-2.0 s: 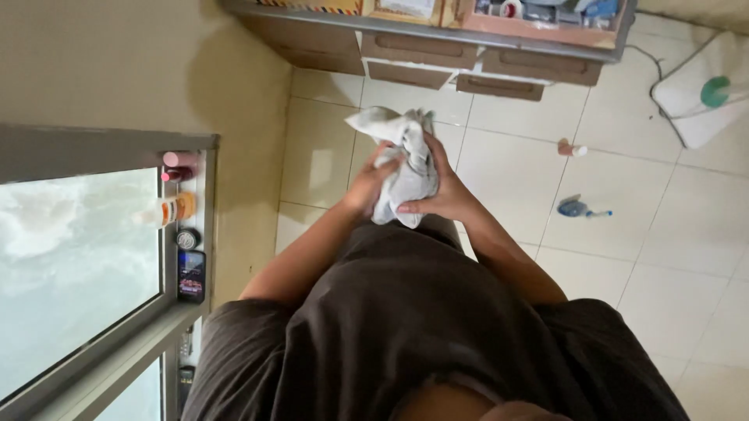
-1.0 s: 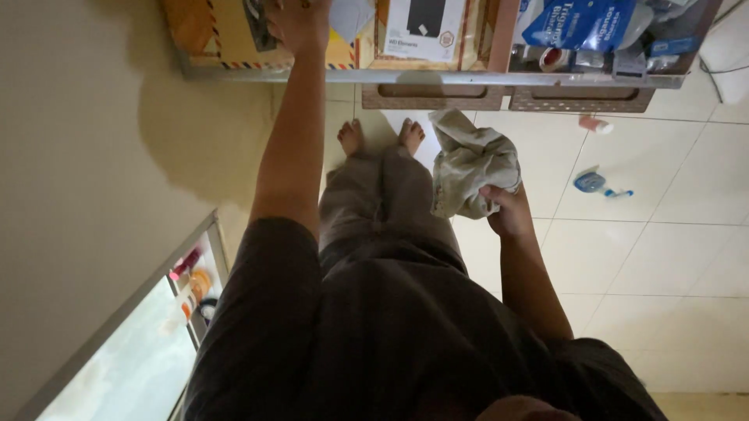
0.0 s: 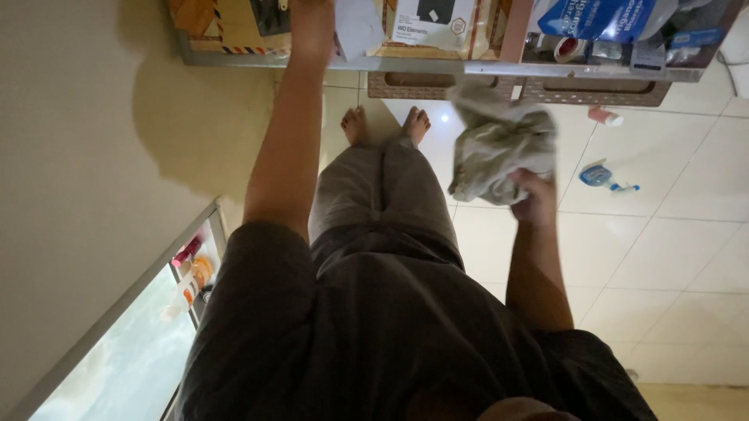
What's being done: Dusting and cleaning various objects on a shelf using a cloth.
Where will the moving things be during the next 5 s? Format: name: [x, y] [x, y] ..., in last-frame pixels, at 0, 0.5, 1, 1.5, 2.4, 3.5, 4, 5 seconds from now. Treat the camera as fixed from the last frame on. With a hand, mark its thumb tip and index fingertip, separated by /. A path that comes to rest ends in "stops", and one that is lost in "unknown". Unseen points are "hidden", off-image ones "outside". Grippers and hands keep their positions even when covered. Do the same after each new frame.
light grey cloth: [501, 146] [391, 100] [506, 32] [384, 40] [415, 85] [477, 68] [432, 83] [464, 41]
slim grey box: [378, 9] [394, 20] [373, 64] [400, 116] hidden [373, 73] [366, 22] [407, 89]
right hand: [514, 176]/[519, 139] [371, 123]/[403, 56] [550, 9]/outside [402, 36]/outside [442, 110]/[441, 79] [522, 45]/[496, 17] [473, 75]/[449, 67] [490, 38]/[508, 10]

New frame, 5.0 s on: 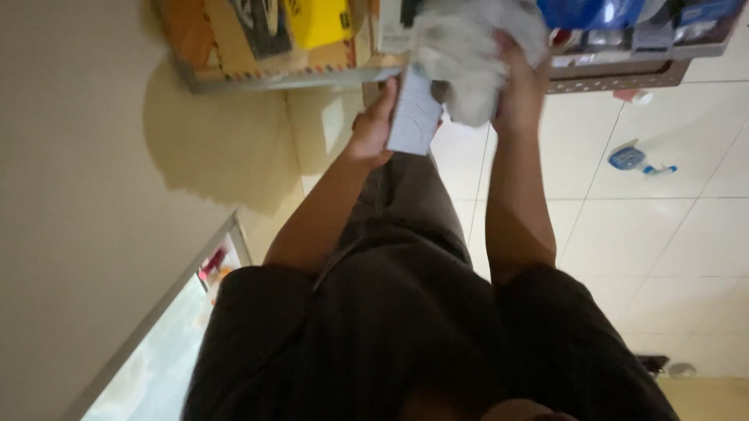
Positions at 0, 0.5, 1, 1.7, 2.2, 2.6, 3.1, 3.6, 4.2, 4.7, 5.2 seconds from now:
light grey cloth: [470, 53] [534, 180] [541, 167] [536, 178] [523, 169] [484, 162] [451, 165] [428, 180] [448, 181] [468, 235] [410, 272]
slim grey box: [415, 103] hidden hidden hidden hidden hidden hidden outside stops
small white scrap: hidden hidden hidden hidden hidden hidden [219, 137] [369, 238] [398, 230] hidden hidden
right hand: [497, 50]/[516, 17] [562, 183]/[558, 161] [565, 168]/[556, 153] [564, 180]/[554, 158] [552, 171]/[542, 146] [507, 162]/[500, 136] [476, 158]/[461, 139] [442, 169]/[425, 162] [454, 172]/[438, 166] [469, 225]/[454, 218] [423, 265]/[407, 258]

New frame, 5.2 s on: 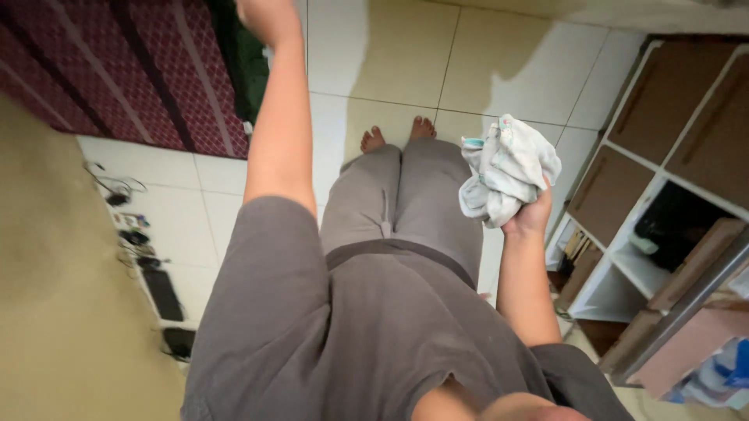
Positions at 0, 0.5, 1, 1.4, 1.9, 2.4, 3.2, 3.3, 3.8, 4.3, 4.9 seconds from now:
light grey cloth: [507, 171] [607, 111] [741, 22] outside outside outside outside outside outside outside outside
right hand: [545, 179]/[529, 158] [648, 117]/[633, 89] outside outside outside outside outside outside unknown

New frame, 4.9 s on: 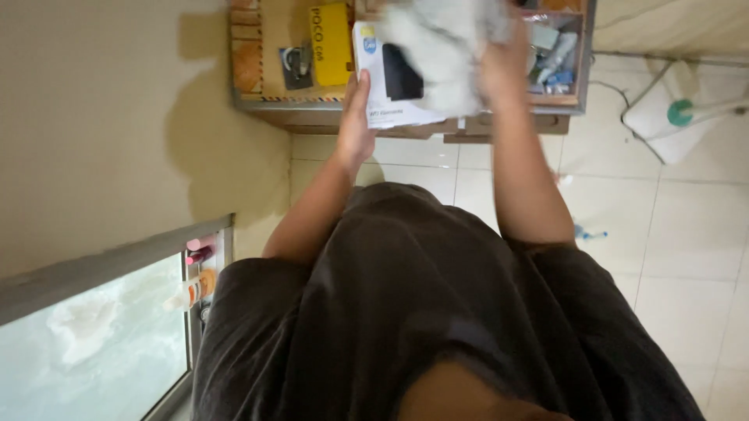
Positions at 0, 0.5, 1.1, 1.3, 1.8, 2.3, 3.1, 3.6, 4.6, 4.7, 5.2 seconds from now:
light grey cloth: [447, 49] [390, 87] [511, 45] [447, 24] [462, 121] [402, 81] [395, 87] [430, 38] [421, 117] [422, 118] [511, 71]
white WD Elements box: [396, 77] [403, 30] [403, 66] [412, 73] [389, 63] [406, 96] [432, 144] [432, 96] [423, 65] [423, 63] [449, 84]
left hand: [364, 73]/[371, 62] [381, 67]/[408, 46] [366, 71]/[390, 67] [380, 72]/[398, 67] [357, 71]/[370, 67] [376, 87]/[376, 70] [438, 118]/[429, 96] [387, 81]/[396, 76] [405, 97]/[422, 93] [401, 101]/[419, 100] [399, 83]/[424, 81]
right hand: [471, 31]/[480, 6] [383, 117]/[392, 90] [536, 37]/[528, 20] [494, 22]/outside [488, 111]/[501, 80] [405, 119]/[414, 73] [403, 99]/[395, 63] [457, 10]/[477, 3] [418, 140]/[434, 129] [423, 143]/[433, 140] [520, 74]/[491, 55]

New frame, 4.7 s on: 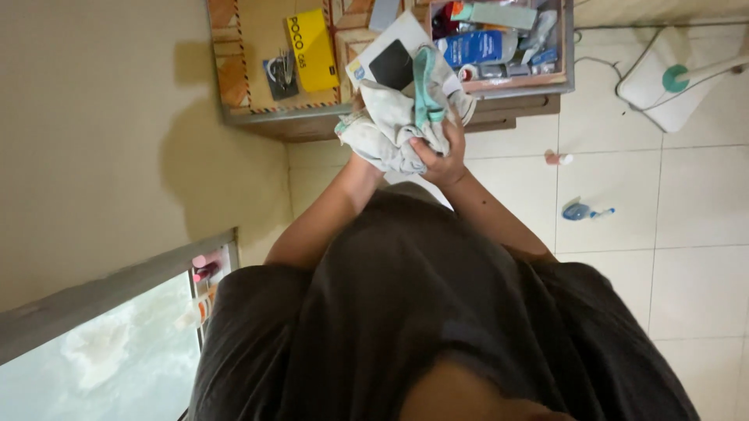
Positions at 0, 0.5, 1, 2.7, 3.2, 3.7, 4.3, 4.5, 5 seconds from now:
light grey cloth: [400, 119] [484, 61] [429, 144] [451, 164] [448, 165] [453, 163] [419, 55] [338, 71] [453, 37]
white WD Elements box: [396, 63] [415, 83] [401, 74] hidden outside stops
yellow POCO phone box: [311, 50] [311, 50] [311, 50] [311, 50] [326, 82] [334, 73] [340, 67] [395, 41] [366, 59]
left hand: [381, 103]/[398, 100] [372, 87]/[399, 81] [375, 81]/[381, 79] unknown
right hand: [405, 144]/[413, 140] [494, 63]/[462, 47] [442, 79]/[408, 72] [463, 164]/[469, 150] [460, 163]/[465, 152] [465, 161]/[470, 151] [433, 76]/[450, 34] [328, 115]/[320, 66] [464, 26]/[478, 10]

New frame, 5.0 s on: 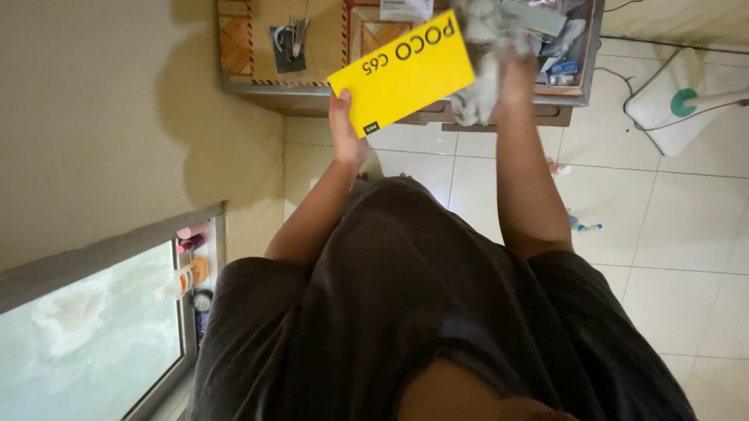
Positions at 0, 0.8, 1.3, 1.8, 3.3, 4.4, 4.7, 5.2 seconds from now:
light grey cloth: [486, 58] [474, 52] [428, 47] [471, 37] [478, 80] [414, 74] [429, 105] [395, 35]
yellow POCO phone box: [400, 74] [416, 90] [417, 95] [445, 89] [421, 45] [396, 46] [408, 40] [439, 110]
left hand: [347, 92]/[350, 77] [379, 95]/[372, 79] [403, 94]/[393, 69] [426, 119]/[398, 86] [381, 72]/[383, 56] [369, 50]/[415, 38] [371, 51]/[422, 41] [404, 49]/[453, 43]
right hand: [500, 50]/[515, 35] [493, 66]/[516, 47] [437, 69]/[456, 27] [492, 18]/[525, 0] [480, 83]/[471, 68] [416, 117]/[436, 72] [426, 143]/[454, 106] [401, 77]/[407, 25]

